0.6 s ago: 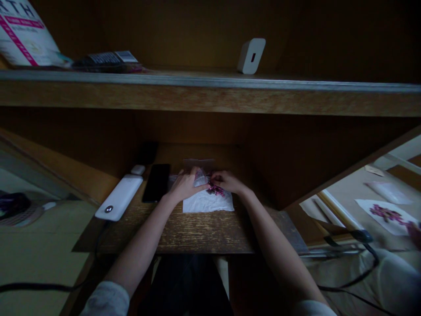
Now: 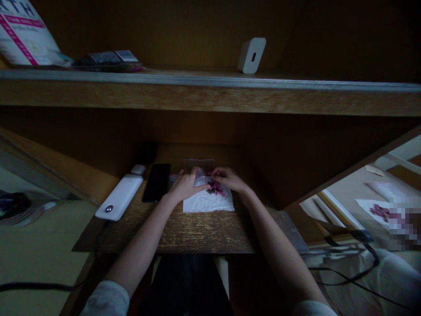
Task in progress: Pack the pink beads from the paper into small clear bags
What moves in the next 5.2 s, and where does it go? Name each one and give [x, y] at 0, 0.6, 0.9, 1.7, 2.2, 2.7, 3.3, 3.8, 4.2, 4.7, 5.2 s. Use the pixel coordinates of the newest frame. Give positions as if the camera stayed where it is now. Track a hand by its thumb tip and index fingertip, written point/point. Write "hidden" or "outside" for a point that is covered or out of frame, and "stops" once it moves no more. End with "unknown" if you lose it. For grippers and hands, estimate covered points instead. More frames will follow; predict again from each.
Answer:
right hand: [212, 178]/[211, 177] [213, 176]/[209, 174] [221, 182]/[218, 182] [218, 179]/[216, 179] [209, 177]/[207, 178] [221, 182]/[218, 182] [219, 183]/[216, 184] [212, 176]/[210, 177] [208, 178]/[205, 178] [220, 177]/[217, 178] [224, 179]/[224, 180]

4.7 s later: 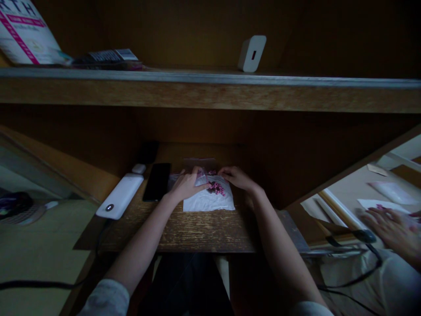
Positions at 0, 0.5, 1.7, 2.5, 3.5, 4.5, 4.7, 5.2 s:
right hand: [221, 176]/[218, 177] [224, 178]/[225, 179] [218, 180]/[217, 179] [216, 179]/[214, 179] [211, 187]/[210, 186] [208, 179]/[205, 176] [208, 178]/[203, 175] [208, 179]/[208, 181]

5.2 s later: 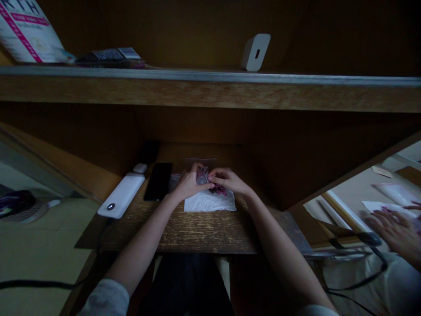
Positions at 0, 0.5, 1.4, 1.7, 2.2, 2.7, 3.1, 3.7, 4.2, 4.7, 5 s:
small clear zip bag: [202, 176] [201, 173] [204, 180] [205, 180] [209, 184] [208, 186] [208, 186] [201, 176] [197, 165] [200, 166] [197, 165]
left hand: [212, 186]/[204, 168] [210, 185]/[201, 162] [200, 168]/[201, 170] [199, 169]/[200, 172] [204, 172]/[205, 178] [207, 173]/[207, 178] [208, 173]/[205, 179] [203, 167]/[201, 170] [192, 153]/[188, 157] [196, 154]/[194, 153] [190, 158]/[190, 157]
right hand: [210, 180]/[209, 181] [210, 182]/[209, 182] [215, 172]/[214, 164] [217, 172]/[214, 165] [215, 173]/[212, 164] [211, 174]/[210, 164] [212, 174]/[210, 164] [223, 162]/[222, 156] [225, 164]/[227, 158] [229, 164]/[226, 157] [231, 160]/[225, 165]

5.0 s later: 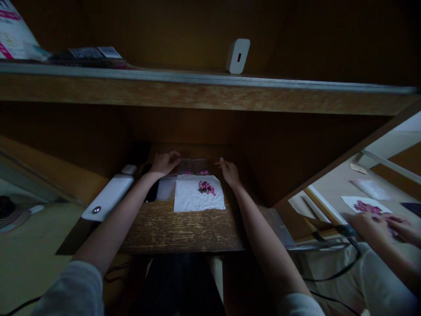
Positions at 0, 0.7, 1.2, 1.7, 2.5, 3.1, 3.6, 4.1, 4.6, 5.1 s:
small clear zip bag: [166, 188] [166, 188] [166, 186] [182, 172] [193, 170] [191, 177] stops
left hand: [180, 159]/[180, 157] [171, 188]/[170, 189] [168, 186]/[170, 189] [176, 167]/[175, 167] [188, 170]/[178, 151] [201, 188]/[195, 164] [201, 189]/[195, 166] [200, 189]/[196, 169] [198, 185]/[194, 168] [197, 184]/[192, 168]
right hand: [221, 160]/[215, 165] [216, 166]/[213, 164] [216, 166]/[214, 164] [205, 169]/[203, 168] [199, 173]/[201, 176] [198, 176]/[200, 182] [196, 180]/[199, 175] [195, 182]/[190, 180] [203, 174]/[200, 172] [203, 181]/[201, 180]

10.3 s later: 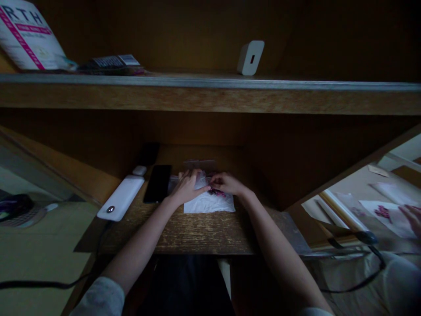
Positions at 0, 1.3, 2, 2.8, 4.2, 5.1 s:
right hand: [213, 187]/[211, 188] [206, 180]/[205, 182] [212, 190]/[211, 192] [206, 181]/[205, 181] [213, 178]/[213, 177] [204, 182]/[204, 183]

